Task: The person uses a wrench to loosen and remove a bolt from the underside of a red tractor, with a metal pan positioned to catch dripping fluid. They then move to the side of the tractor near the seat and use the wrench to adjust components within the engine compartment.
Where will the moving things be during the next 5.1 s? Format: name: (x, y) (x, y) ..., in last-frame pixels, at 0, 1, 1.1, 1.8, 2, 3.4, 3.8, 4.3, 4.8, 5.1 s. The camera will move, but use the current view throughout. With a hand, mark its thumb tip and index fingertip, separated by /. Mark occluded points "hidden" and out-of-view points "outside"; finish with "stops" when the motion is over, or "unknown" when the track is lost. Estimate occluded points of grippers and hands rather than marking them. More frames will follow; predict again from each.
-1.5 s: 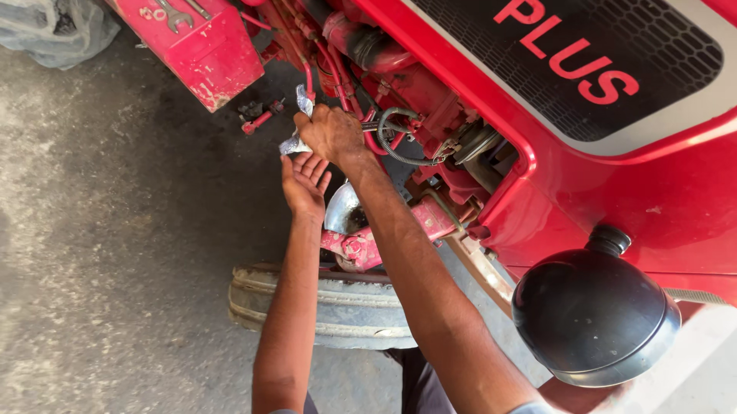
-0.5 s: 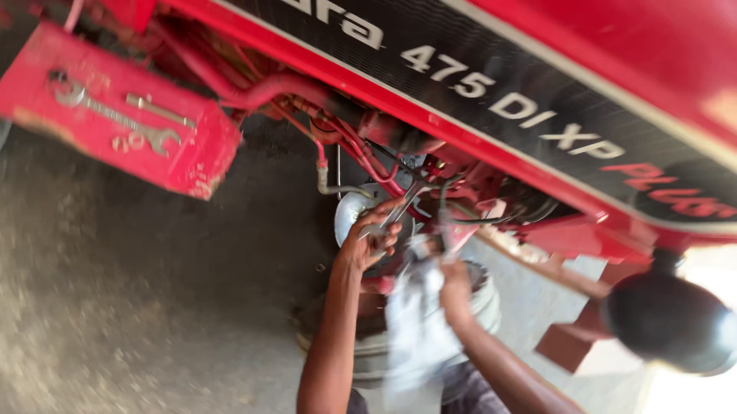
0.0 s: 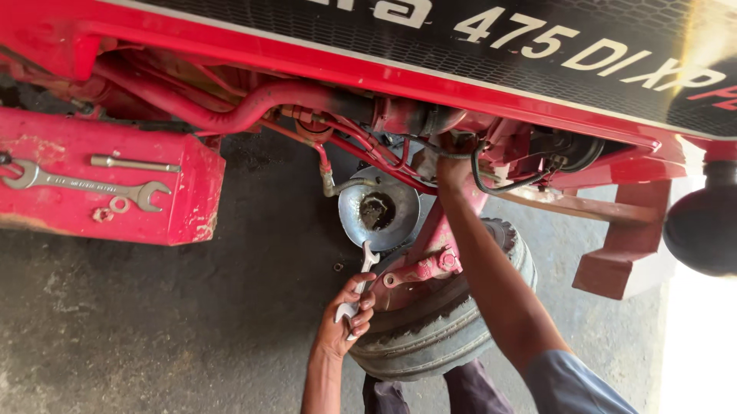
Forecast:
white cloth rag: (431, 164) (423, 169) (393, 172) (319, 334) (189, 410) outside outside outside stops
large open-end wrench with yellow band: (359, 290) (374, 291) (373, 296) (251, 349) outside outside outside outside outside outside
left hand: (355, 295)/(370, 277) (376, 295)/(386, 275) (375, 303)/(385, 280) (273, 381)/(279, 340) outside outside outside outside outside outside
right hand: (444, 135)/(451, 138) (417, 155)/(419, 162) (391, 157)/(394, 163) (314, 321)/(300, 323) outside outside outside outside outside outside

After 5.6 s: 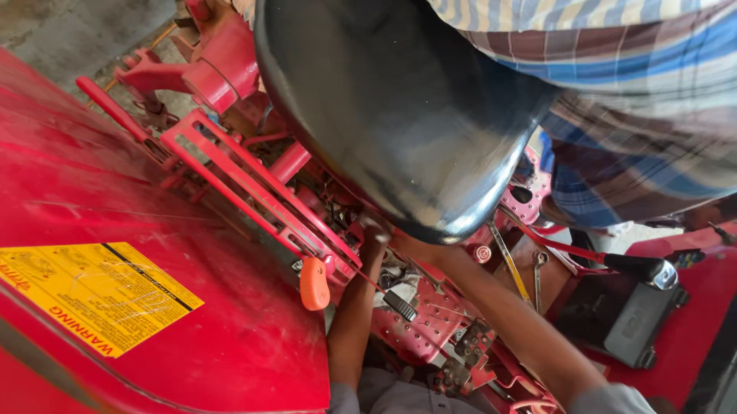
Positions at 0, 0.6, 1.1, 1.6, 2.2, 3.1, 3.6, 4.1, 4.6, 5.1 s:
large open-end wrench with yellow band: (381, 235) hidden hidden hidden hidden hidden hidden hidden (436, 229) (426, 229)
left hand: (391, 205)/(384, 194) (388, 194)/(380, 186) (385, 193)/(381, 187) (385, 201)/(378, 180) (384, 197)/(377, 182) (381, 194)/(375, 180) (379, 196)/(375, 185) (383, 196)/(380, 189) (382, 199)/(378, 187) (381, 199)/(369, 189)
right hand: (400, 224)/(399, 215) (424, 182)/(426, 179) (438, 223)/(436, 222) (433, 194)/(426, 192) (396, 170)/(398, 176) (405, 169)/(404, 177) (388, 159)/(389, 164) (450, 225)/(449, 226) (413, 221)/(412, 214) (402, 177)/(401, 176)

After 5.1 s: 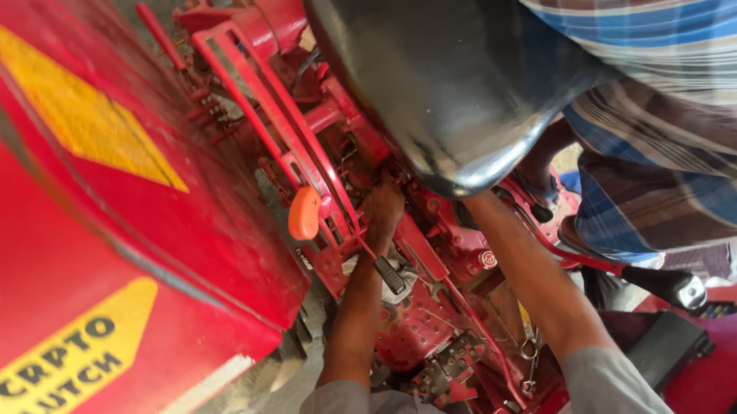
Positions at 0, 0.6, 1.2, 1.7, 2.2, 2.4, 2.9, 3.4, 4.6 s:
large open-end wrench with yellow band: (434, 215) (421, 210) (427, 207) (432, 205) (432, 198) (432, 195) (432, 188) (373, 139) (403, 165)
left hand: (394, 181)/(385, 170) (392, 175)/(387, 173) (393, 180)/(391, 168) (394, 180)/(393, 171) (396, 181)/(388, 183) stops
right hand: (421, 154)/(420, 155) (418, 218)/(415, 212) (399, 150)/(403, 150) (425, 205)/(422, 198) (399, 141)/(397, 138) (387, 159)/(387, 155) (422, 187)/(417, 180) (369, 147)/(374, 148) (390, 169)/(396, 152)

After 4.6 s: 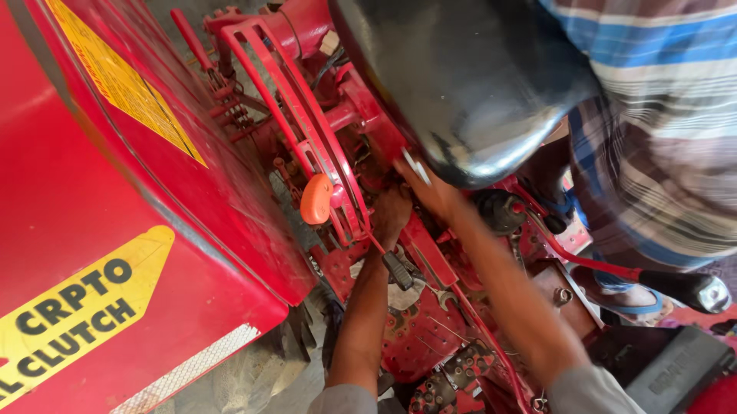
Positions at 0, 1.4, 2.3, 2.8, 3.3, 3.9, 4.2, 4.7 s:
large open-end wrench with yellow band: (415, 168) (432, 216) (432, 191) (447, 196) (420, 170) (390, 140) (429, 208) hidden
right hand: (402, 171)/(408, 156) (429, 226)/(429, 224) (415, 182)/(413, 174) (435, 192)/(431, 183) (405, 137)/(401, 132) (412, 139)/(410, 133) (421, 209)/(418, 201) (429, 164)/(425, 160)

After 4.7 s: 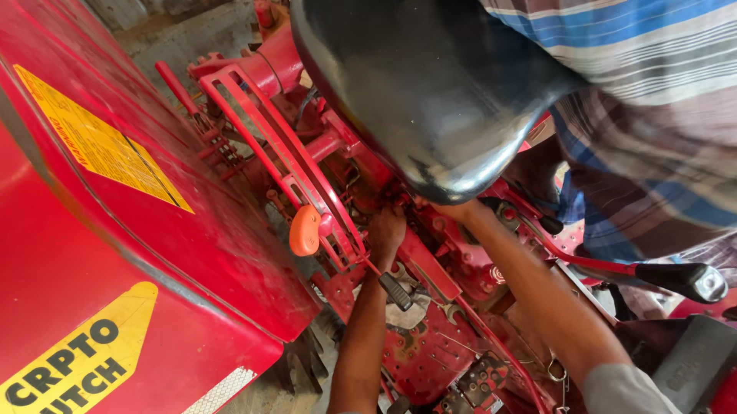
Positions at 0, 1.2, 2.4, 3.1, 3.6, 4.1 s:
right hand: (418, 180)/(413, 176) (390, 159)/(390, 158) (398, 171)/(396, 167) (410, 196)/(410, 187) (401, 158)/(402, 148) (400, 160)/(400, 149)

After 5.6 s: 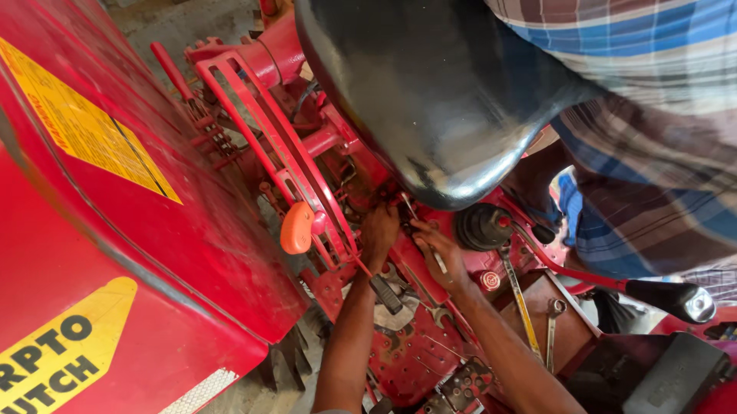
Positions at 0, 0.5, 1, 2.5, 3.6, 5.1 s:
large open-end wrench with yellow band: (424, 233) (427, 234) (430, 235) hidden hidden (404, 201)
right hand: (420, 244)/(416, 237) (417, 177)/(407, 168) (424, 233)/(419, 229) (393, 169)/(388, 164) (389, 168)/(387, 159) (386, 196)/(390, 183)

